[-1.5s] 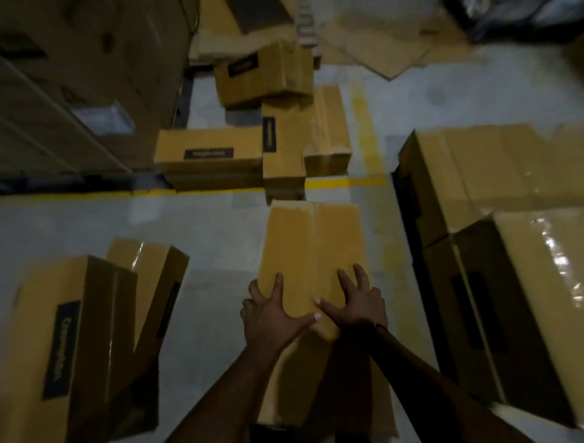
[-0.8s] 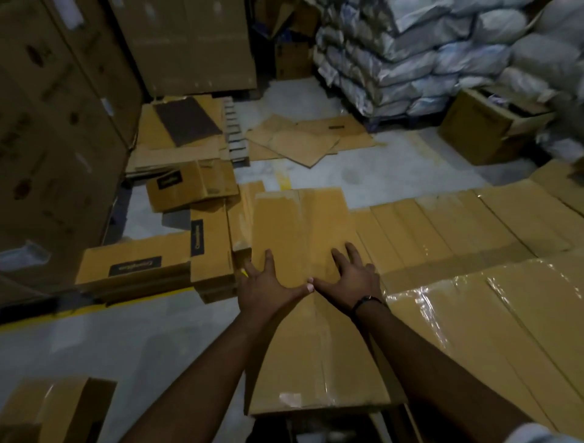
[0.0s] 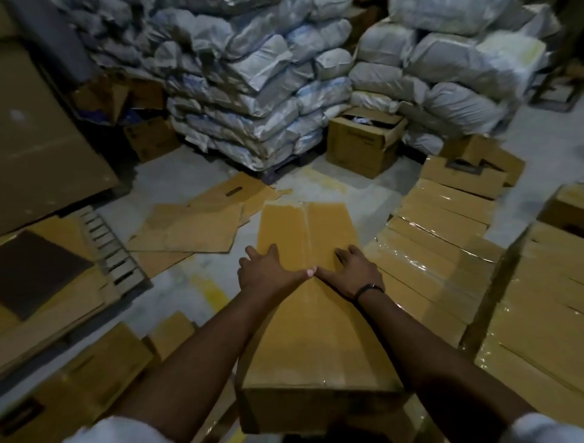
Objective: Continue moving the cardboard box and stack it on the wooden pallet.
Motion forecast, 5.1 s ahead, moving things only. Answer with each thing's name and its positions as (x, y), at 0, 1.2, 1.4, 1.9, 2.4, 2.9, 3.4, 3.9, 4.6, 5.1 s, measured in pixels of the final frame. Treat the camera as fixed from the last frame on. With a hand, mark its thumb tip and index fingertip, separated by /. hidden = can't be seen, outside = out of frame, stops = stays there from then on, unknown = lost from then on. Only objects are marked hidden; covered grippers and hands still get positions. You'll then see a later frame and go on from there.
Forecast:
taped brown cardboard box: (313, 297) (348, 202) (343, 208) (342, 224) (337, 233) (354, 280) (359, 311) (358, 305) (350, 290) (344, 285)
left hand: (317, 269)/(272, 247) (367, 203)/(386, 187) (363, 208)/(384, 192) (355, 228)/(392, 226) (346, 245)/(383, 253) (359, 289)/(392, 293) (356, 310)/(387, 314) (336, 293)/(370, 303) (322, 266)/(343, 275) (322, 266)/(341, 273)
right hand: (311, 269)/(335, 251) (364, 201)/(388, 223) (362, 210)/(383, 231) (357, 238)/(370, 262) (345, 253)/(345, 277) (352, 299)/(357, 322) (350, 326)/(357, 344) (332, 311)/(344, 327) (298, 288)/(313, 303) (298, 286)/(311, 299)

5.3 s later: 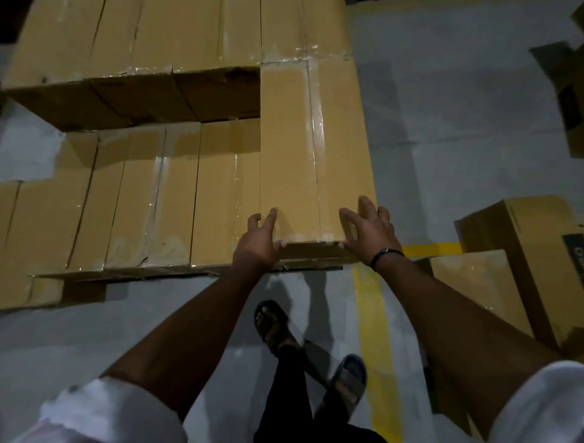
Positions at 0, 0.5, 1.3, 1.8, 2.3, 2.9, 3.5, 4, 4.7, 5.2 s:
taped brown cardboard box: hidden hidden hidden outside outside outside outside (555, 389) outside (386, 112)
left hand: (282, 241)/(270, 207) (298, 238)/(276, 206) (325, 201)/(316, 172) (325, 200)/(316, 172) (387, 249)/(373, 224) outside/(568, 369) outside outside outside unknown
right hand: (344, 242)/(344, 210) (334, 234)/(349, 202) (339, 200)/(362, 175) (343, 194)/(363, 172) (395, 243)/(408, 219) outside outside outside outside outside

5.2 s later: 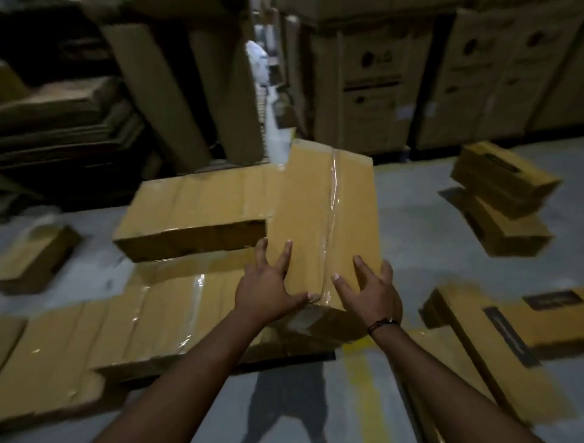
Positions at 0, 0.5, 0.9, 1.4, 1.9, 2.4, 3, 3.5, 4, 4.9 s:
taped brown cardboard box: (327, 237) (226, 310) (224, 304) (244, 266) (251, 273) (255, 282) (257, 285) (258, 286) (260, 286) (260, 294)
left hand: (315, 294)/(290, 237) (176, 330)/(159, 286) (180, 297)/(170, 267) (197, 271)/(190, 250) (202, 284)/(195, 263) (213, 299)/(203, 278) (219, 315)/(209, 295) (217, 297)/(209, 280) (216, 294)/(209, 278) (221, 275)/(214, 261)
right hand: (336, 275)/(356, 255) (196, 315)/(215, 298) (197, 288)/(215, 280) (211, 262)/(226, 253) (218, 272)/(233, 265) (230, 290)/(242, 280) (239, 305)/(247, 293) (246, 288)/(259, 274) (246, 288)/(259, 273) (243, 264)/(257, 250)

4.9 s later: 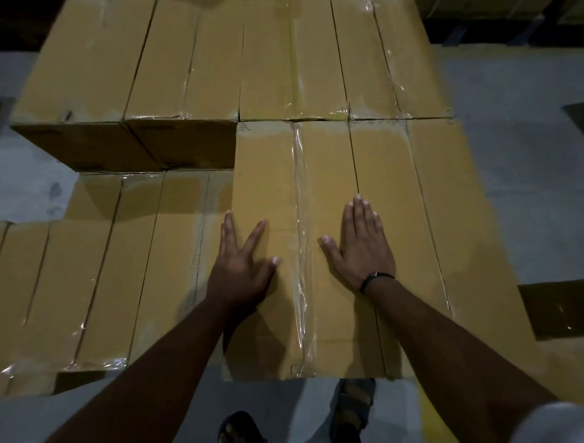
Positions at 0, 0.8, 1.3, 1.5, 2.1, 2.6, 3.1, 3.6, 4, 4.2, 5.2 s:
taped brown cardboard box: (301, 242) (299, 240) (299, 243) (299, 250) (299, 249) (299, 254) (299, 251) (300, 244) stops
left hand: (278, 258)/(260, 219) (260, 319)/(254, 285) (255, 324)/(252, 292) (254, 326)/(252, 294) (255, 324)/(252, 293) (255, 326)/(251, 294) (255, 327)/(251, 294) (255, 312)/(248, 286) (257, 233)/(243, 206) (259, 233)/(244, 205) (249, 262)/(227, 236)
right hand: (326, 235)/(353, 203) (325, 298)/(355, 258) (325, 349)/(355, 298) (336, 344)/(354, 300) (337, 344)/(354, 303) (324, 347)/(346, 299) (270, 334)/(293, 288) (267, 292)/(297, 253) (272, 233)/(296, 203) (273, 197)/(295, 171) (269, 282)/(295, 248)

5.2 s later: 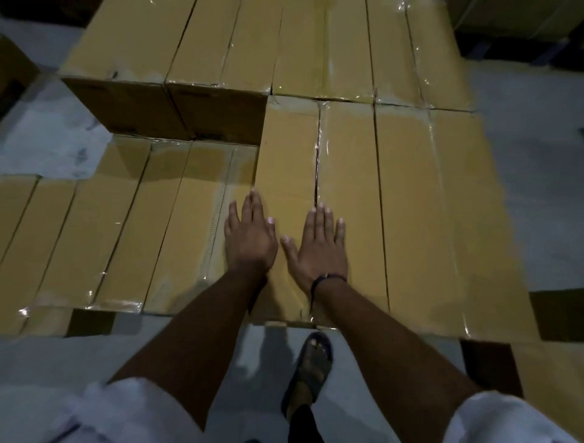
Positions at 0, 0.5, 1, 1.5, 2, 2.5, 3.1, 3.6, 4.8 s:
taped brown cardboard box: (543, 384) (543, 384) (543, 384) (543, 384) (543, 384) (543, 384) (543, 384) (538, 432) outside
left hand: (271, 217)/(253, 192) (283, 409)/(249, 328) outside unknown
right hand: (288, 236)/(315, 211) (322, 410)/(364, 324) outside unknown

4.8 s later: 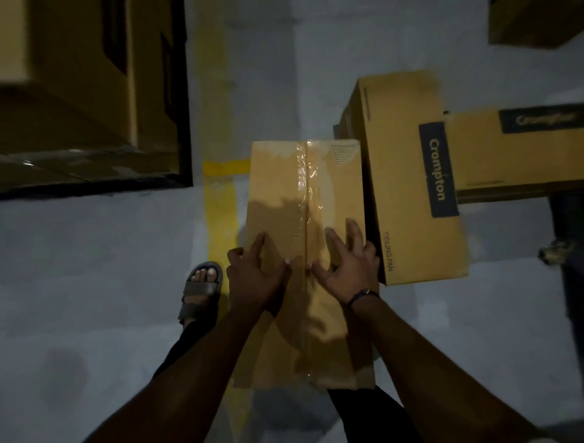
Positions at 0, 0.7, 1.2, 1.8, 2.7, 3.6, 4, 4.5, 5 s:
taped brown cardboard box: (306, 260) hidden hidden hidden hidden hidden hidden outside outside

